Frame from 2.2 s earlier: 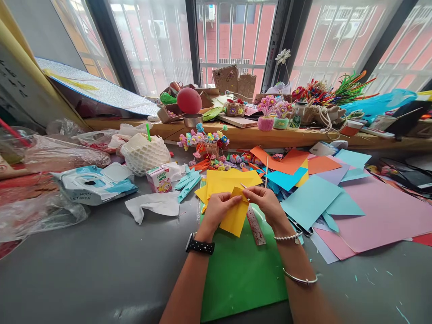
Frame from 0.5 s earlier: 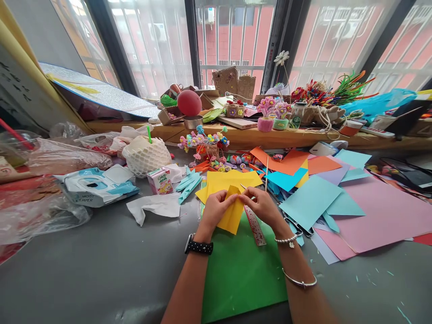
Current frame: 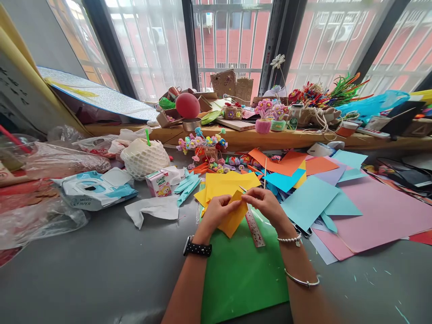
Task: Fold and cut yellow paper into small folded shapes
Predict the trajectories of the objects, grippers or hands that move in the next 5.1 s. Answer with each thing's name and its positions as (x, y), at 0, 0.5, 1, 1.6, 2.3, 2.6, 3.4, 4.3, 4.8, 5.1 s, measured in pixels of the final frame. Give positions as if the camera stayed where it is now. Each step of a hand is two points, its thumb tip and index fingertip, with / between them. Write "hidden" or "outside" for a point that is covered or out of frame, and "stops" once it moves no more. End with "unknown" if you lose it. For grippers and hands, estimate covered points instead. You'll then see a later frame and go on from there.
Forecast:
small folded yellow paper: (234, 214) (228, 184) (229, 180) (233, 182) (236, 182) (237, 183) (233, 180) (232, 181) (228, 183) (223, 182)
left hand: (241, 201)/(237, 207) (239, 197)/(238, 196) (232, 192)/(232, 195) (235, 195)/(233, 201) (238, 198)/(236, 195) (239, 198)/(231, 189) (240, 200)/(234, 192) (241, 202)/(232, 189) (237, 197)/(230, 188) (233, 195)/(225, 186)
right hand: (243, 197)/(246, 201) (244, 189)/(247, 192) (235, 199)/(233, 203) (241, 201)/(236, 199) (242, 196)/(241, 199) (242, 194)/(242, 196) (240, 194)/(243, 185) (240, 192)/(242, 200) (239, 194)/(242, 201) (234, 199)/(236, 204)

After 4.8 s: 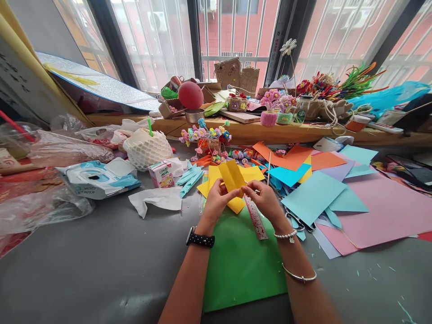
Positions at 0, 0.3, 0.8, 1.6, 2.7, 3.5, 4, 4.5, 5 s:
small folded yellow paper: (232, 176) (227, 174) (229, 176) (232, 178) (241, 196) (237, 199) (237, 198) (240, 200) (240, 201)
thin toothpick-like stick: hidden hidden hidden hidden hidden (252, 193) (249, 188) (247, 183) (247, 183)
left hand: (241, 190)/(234, 180) (237, 187)/(229, 179) (239, 188)/(227, 180) (240, 189)/(228, 181) (244, 191)/(243, 192) (236, 183)/(234, 195) (237, 186)/(235, 194) (245, 190)/(243, 198) (242, 188)/(238, 199)
right hand: (243, 186)/(246, 194) (238, 192)/(239, 196) (240, 190)/(241, 194) (244, 185)/(245, 195) (246, 185)/(245, 180) (245, 187)/(235, 180) (248, 188)/(239, 183) (249, 183)/(242, 185) (244, 187)/(243, 188)

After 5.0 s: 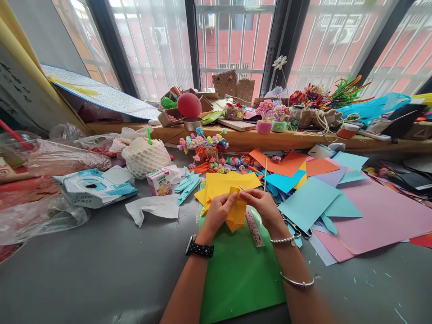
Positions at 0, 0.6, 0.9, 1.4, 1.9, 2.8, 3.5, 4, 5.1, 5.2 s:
small folded yellow paper: (236, 209) (237, 210) (238, 209) (237, 210) (235, 211) (236, 210) (233, 207) (238, 201) (229, 182) (228, 182)
left hand: (238, 195)/(235, 206) (242, 199)/(239, 207) (241, 199)/(238, 208) (242, 199)/(237, 208) (239, 199)/(233, 209) (241, 201)/(236, 210) (238, 196)/(235, 206) (238, 197)/(238, 197) (227, 190)/(227, 189) (226, 190)/(225, 189)
right hand: (240, 195)/(240, 195) (241, 195)/(240, 195) (242, 193)/(240, 195) (242, 193)/(241, 196) (240, 194)/(245, 205) (243, 193)/(245, 201) (240, 195)/(246, 206) (247, 190)/(248, 194) (233, 202)/(233, 201) (239, 198)/(240, 191)

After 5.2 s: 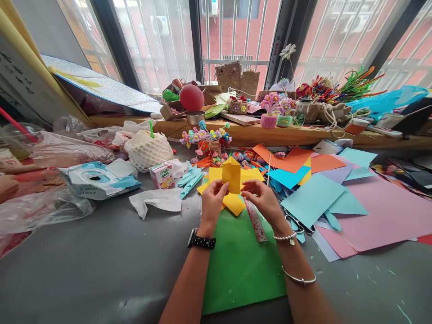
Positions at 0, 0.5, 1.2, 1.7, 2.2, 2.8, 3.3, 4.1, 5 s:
small folded yellow paper: (231, 176) (235, 179) (235, 178) (236, 177) (234, 177) (231, 179) (229, 179) (222, 178) (230, 180)
left hand: (229, 184)/(228, 184) (232, 187)/(224, 177) (236, 187)/(226, 178) (239, 191)/(228, 179) (239, 190)/(228, 181) (235, 187)/(223, 181) (234, 187)/(223, 182) (231, 184)/(219, 179) (237, 187)/(229, 179)
right hand: (242, 192)/(243, 186) (242, 194)/(237, 190) (241, 187)/(240, 191) (241, 187)/(240, 191) (241, 186)/(241, 191) (235, 191)/(238, 197) (233, 192)/(237, 198) (237, 193)/(239, 196) (241, 188)/(240, 191)

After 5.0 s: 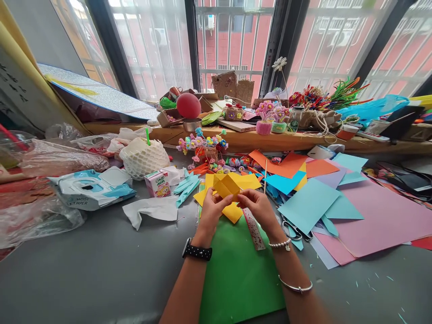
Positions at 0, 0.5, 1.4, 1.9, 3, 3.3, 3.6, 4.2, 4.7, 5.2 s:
small folded yellow paper: (227, 187) (236, 195) (237, 201) (238, 200) (234, 202) stops
left hand: (234, 194)/(226, 186) (227, 193)/(223, 191) (230, 199)/(232, 195) (233, 199)/(234, 194) (235, 200)/(233, 197) stops
right hand: (238, 195)/(237, 198) (249, 195)/(249, 197) (251, 198)/(244, 193) (252, 198)/(245, 194) (240, 198)/(238, 199) stops

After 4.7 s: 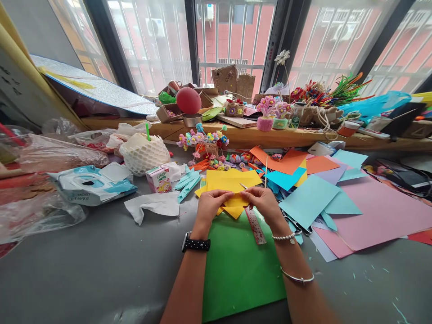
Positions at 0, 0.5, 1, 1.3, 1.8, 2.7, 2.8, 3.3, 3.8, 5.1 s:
small folded yellow paper: (235, 201) (235, 200) (235, 196) (235, 195) (236, 195) (238, 183) (237, 182) (230, 186) (231, 193) (237, 194)
left hand: (234, 195)/(233, 194) (236, 195)/(235, 195) (231, 191)/(229, 192) (227, 187)/(227, 191) (231, 190)/(229, 192) (233, 191)/(232, 192) (236, 193)/(234, 194) (238, 195)/(236, 197) (232, 190)/(230, 187) (233, 192)/(232, 189)

